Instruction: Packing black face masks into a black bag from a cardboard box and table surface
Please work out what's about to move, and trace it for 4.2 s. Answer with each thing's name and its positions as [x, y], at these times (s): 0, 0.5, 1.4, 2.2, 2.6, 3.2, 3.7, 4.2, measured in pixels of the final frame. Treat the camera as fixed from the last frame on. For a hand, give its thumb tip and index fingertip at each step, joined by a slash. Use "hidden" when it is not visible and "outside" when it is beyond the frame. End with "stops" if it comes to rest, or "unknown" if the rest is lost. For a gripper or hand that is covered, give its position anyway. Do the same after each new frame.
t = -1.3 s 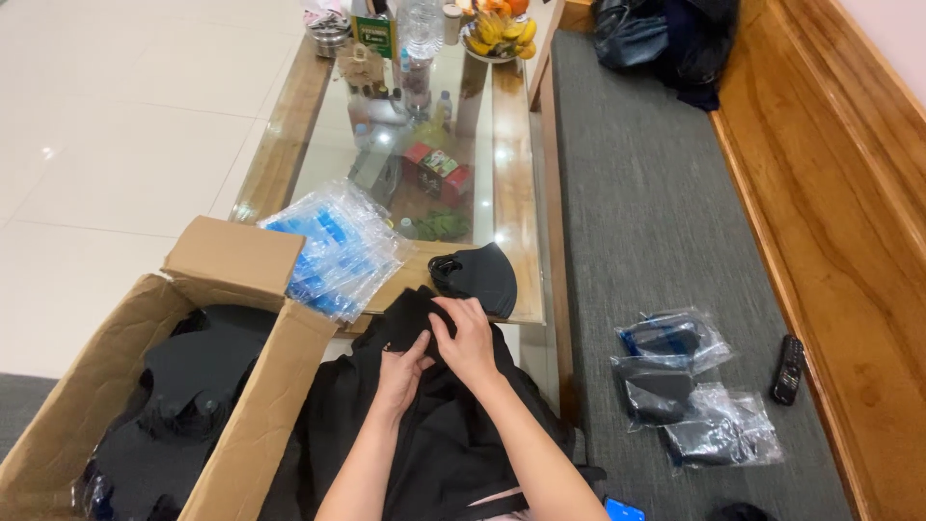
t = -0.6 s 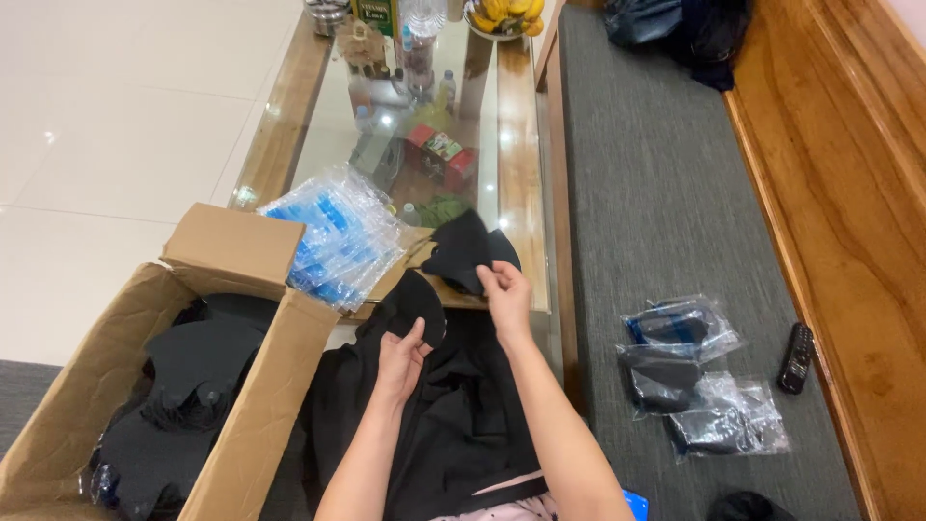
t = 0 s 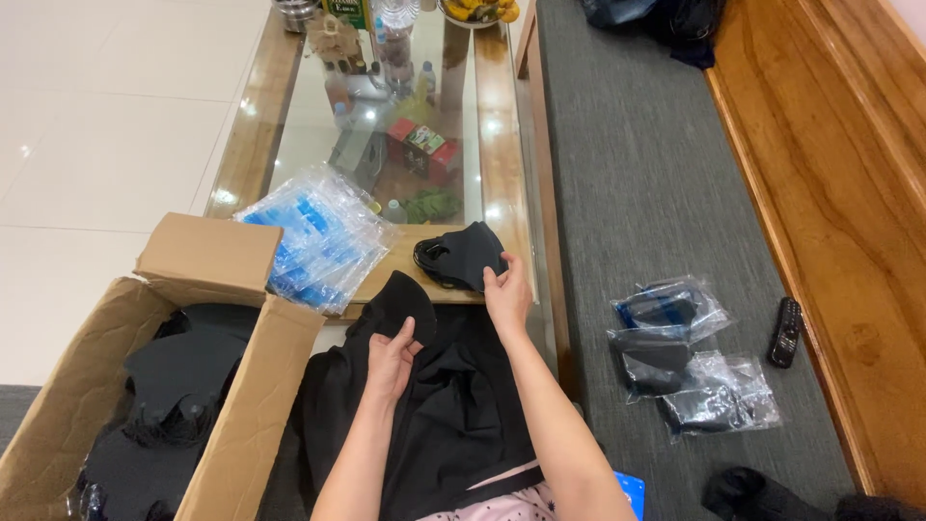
black face mask: [401, 305] [402, 306] [409, 287] [472, 257] hidden hidden hidden hidden
left hand: [414, 321]/[413, 312] [415, 320]/[410, 307] [419, 320]/[408, 303] [421, 322]/[411, 299] [418, 316]/[413, 296] [443, 280]/[447, 230] [454, 275]/[462, 244] [453, 277]/[468, 238]
right hand: [489, 270]/[502, 257] [452, 283]/[449, 283] [437, 290]/[436, 287] [487, 270]/[526, 245] [473, 273]/[509, 254] [454, 283]/[471, 250] [472, 280]/[478, 250] [474, 279]/[477, 249]

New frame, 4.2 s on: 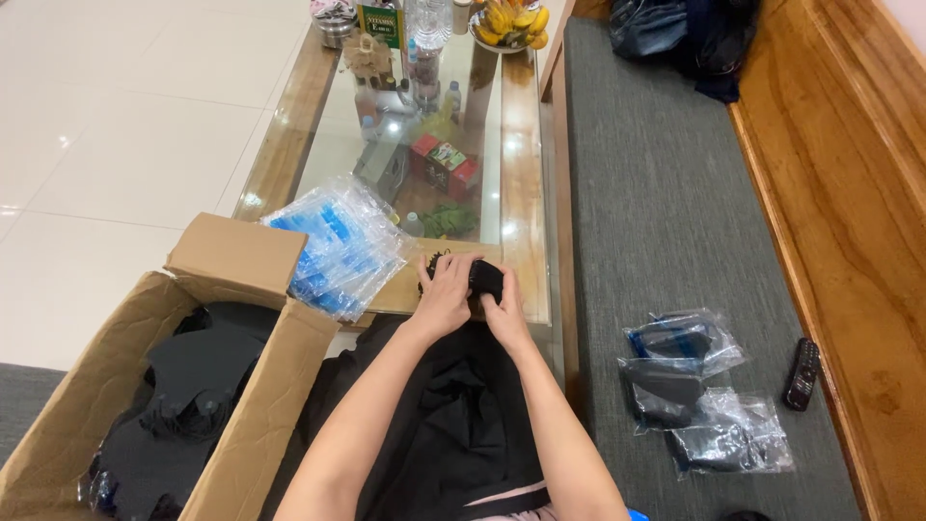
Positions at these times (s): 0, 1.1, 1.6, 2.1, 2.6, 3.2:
stack of black face masks: [479, 279] [461, 319] [454, 303] [477, 271] [476, 274] [501, 276]
clear plastic bag with blue print: hidden hidden hidden [344, 230] [362, 236] [423, 271]
left hand: [464, 293]/[481, 255] [451, 304]/[447, 285] [431, 282]/[438, 279] [358, 260]/[334, 224] [368, 261]/[371, 245] [451, 288]/[443, 293]
right hand: [484, 296]/[489, 267] [471, 323]/[474, 303] [461, 309]/[466, 297] [484, 269]/[492, 270] [484, 275]/[493, 272] [509, 279]/[517, 269]

